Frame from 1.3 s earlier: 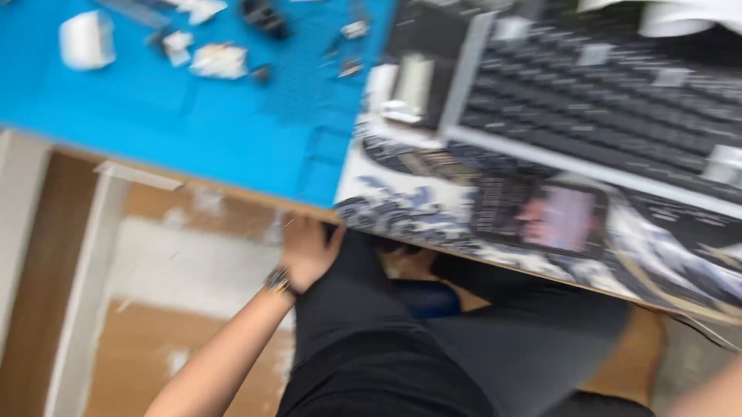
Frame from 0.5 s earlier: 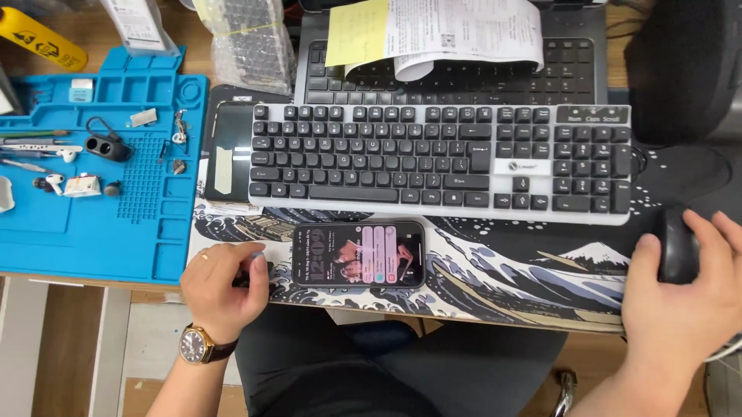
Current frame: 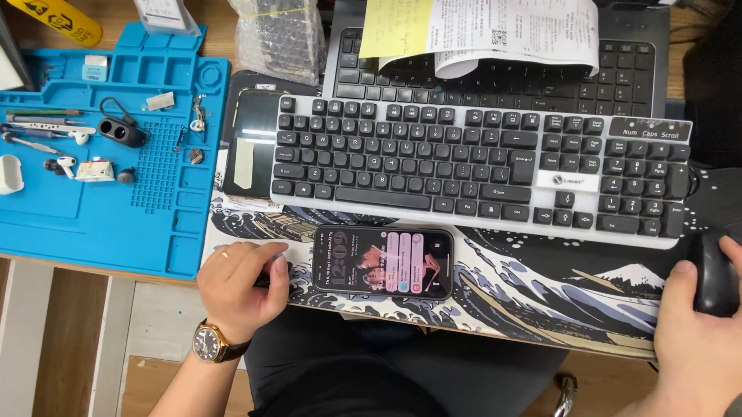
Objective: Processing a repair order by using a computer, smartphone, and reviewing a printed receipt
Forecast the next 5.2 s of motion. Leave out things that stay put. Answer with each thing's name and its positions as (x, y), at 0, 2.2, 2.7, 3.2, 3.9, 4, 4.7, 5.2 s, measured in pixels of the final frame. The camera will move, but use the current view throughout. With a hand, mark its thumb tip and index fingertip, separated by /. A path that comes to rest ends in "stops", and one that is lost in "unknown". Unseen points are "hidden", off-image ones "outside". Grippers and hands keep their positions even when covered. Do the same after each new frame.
black computer mouse: (714, 276) (724, 287) (735, 279) (732, 269) (736, 269) (737, 268) (725, 265) (710, 271)
left hand: (278, 257)/(285, 248) (269, 386)/(251, 387) (314, 340)/(327, 317) (283, 259)/(287, 247) (276, 248)/(282, 239) (275, 248)/(281, 239) (282, 244)/(275, 217) (337, 174)/(307, 129)
right hand: (689, 267)/(723, 241) (595, 372)/(576, 359) (707, 257)/outside (713, 257)/outside (715, 254)/outside (717, 253)/outside (703, 253)/outside (698, 249)/(741, 228)

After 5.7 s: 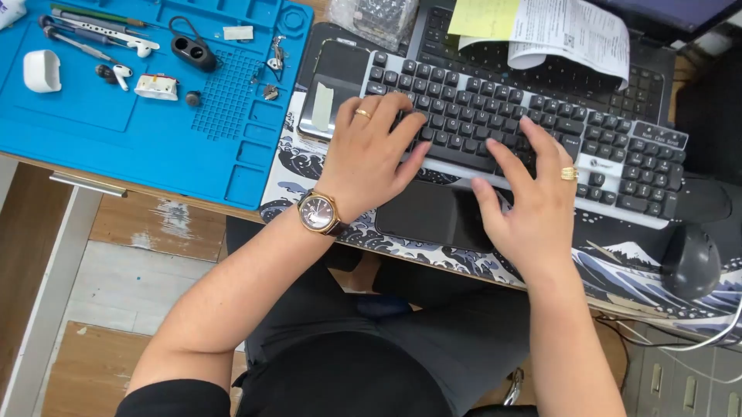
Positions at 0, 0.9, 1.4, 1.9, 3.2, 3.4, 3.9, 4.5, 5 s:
left hand: (427, 141)/(419, 120) (443, 146)/(432, 110) (471, 144)/(448, 96) (440, 138)/(431, 114) (442, 148)/(435, 123) (445, 158)/(436, 123) (444, 149)/(434, 110) (468, 161)/(446, 108) (426, 127)/(433, 110)
right hand: (482, 174)/(494, 145) (512, 168)/(521, 151) (511, 142)/(535, 112) (594, 177)/(584, 168) (503, 173)/(511, 155) (499, 164)/(502, 151) (539, 139)/(535, 125) (523, 157)/(519, 144) (438, 247)/(464, 197)

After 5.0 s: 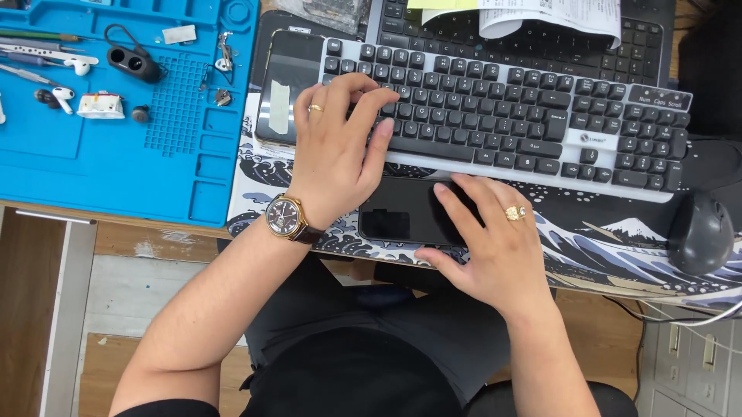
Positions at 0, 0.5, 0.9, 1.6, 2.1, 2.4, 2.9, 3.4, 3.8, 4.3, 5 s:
black smartphone in a dark case: (422, 213) (427, 216) (429, 206) (437, 210) (429, 207) (433, 208) (431, 209) (428, 210) (423, 207) (422, 212) (437, 209)
right hand: (416, 248)/(439, 192) (424, 249)/(458, 194) (424, 241)/(456, 185) (432, 244)/(473, 191) (426, 246)/(464, 192) (429, 248)/(464, 194) (427, 246)/(470, 213) (434, 248)/(463, 228) (430, 250)/(460, 237) (428, 254)/(460, 229) (464, 253)/(475, 226)

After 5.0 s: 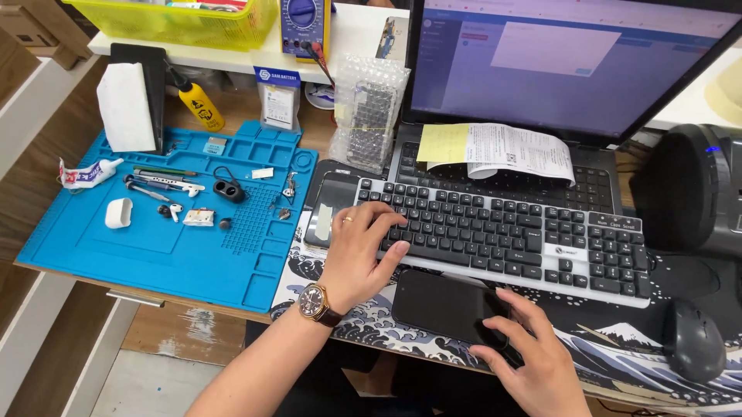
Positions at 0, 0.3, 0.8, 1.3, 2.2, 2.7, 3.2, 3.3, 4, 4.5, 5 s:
left hand: (403, 241)/(405, 225) (405, 242)/(405, 225) (414, 243)/(408, 228) (412, 242)/(408, 231) (426, 252)/(418, 228) (422, 250)/(420, 229) (417, 247)/(417, 227) (417, 247)/(416, 227) (418, 247)/(420, 226) (400, 242)/(418, 226) (402, 240)/(420, 224)
right hand: (476, 350)/(483, 325) (475, 348)/(473, 310) (474, 271)/(477, 241) (491, 243)/(482, 239) (457, 245)/(465, 225) (488, 235)/(513, 211) (493, 241)/(503, 221) (497, 240)/(502, 226) (501, 242)/(496, 231) (454, 261)/(453, 255) (451, 256)/(458, 239)

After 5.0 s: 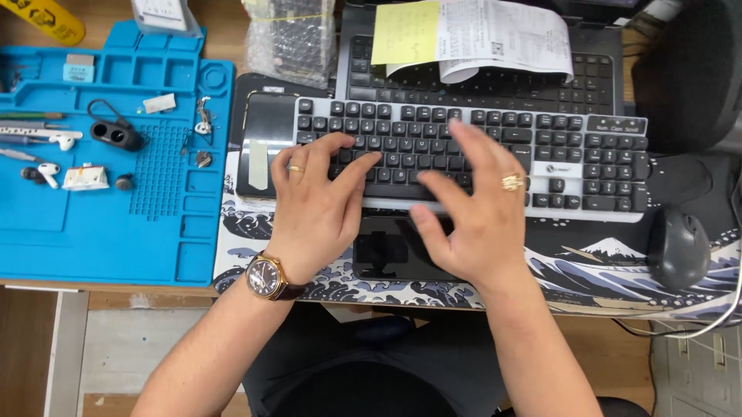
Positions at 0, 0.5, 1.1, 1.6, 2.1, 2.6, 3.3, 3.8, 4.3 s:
black computer mouse: (679, 248) (679, 248) (679, 248) (679, 248) (679, 248) (679, 248) (682, 233) (665, 225) (654, 220)
left hand: (354, 178)/(375, 154) (348, 173)/(363, 157) (354, 173)/(368, 156) (348, 177)/(363, 160) (346, 175)/(361, 164) (343, 181)/(359, 178) (338, 189)/(350, 183) (373, 193)/(356, 119) (368, 191)/(361, 145)
right hand: (416, 195)/(425, 169) (540, 212)/(533, 199) (608, 198)/(609, 192) (659, 261)/(633, 241) outside/(350, 307) (545, 244)/(492, 131) (682, 226)/(704, 212) unknown

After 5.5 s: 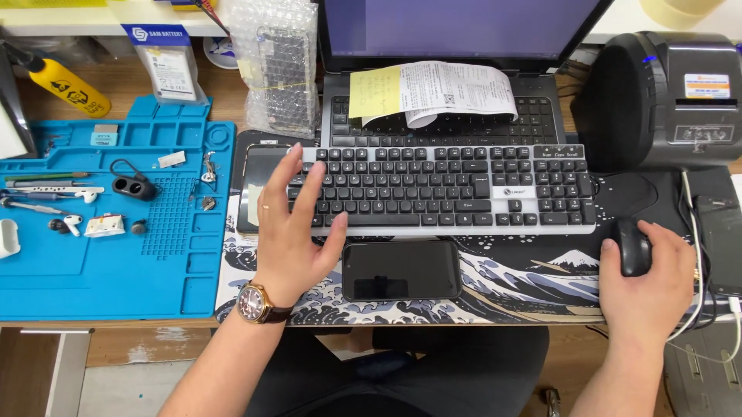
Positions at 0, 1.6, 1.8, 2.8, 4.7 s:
left hand: (342, 212)/(323, 168) (346, 228)/(356, 223) (327, 213)/(333, 207) (417, 235)/(409, 193) (422, 232)/(416, 191)
right hand: (612, 246)/(639, 225) (630, 237)/(656, 219) (645, 243)/(654, 227) (610, 244)/(629, 222) (614, 242)/(632, 222)

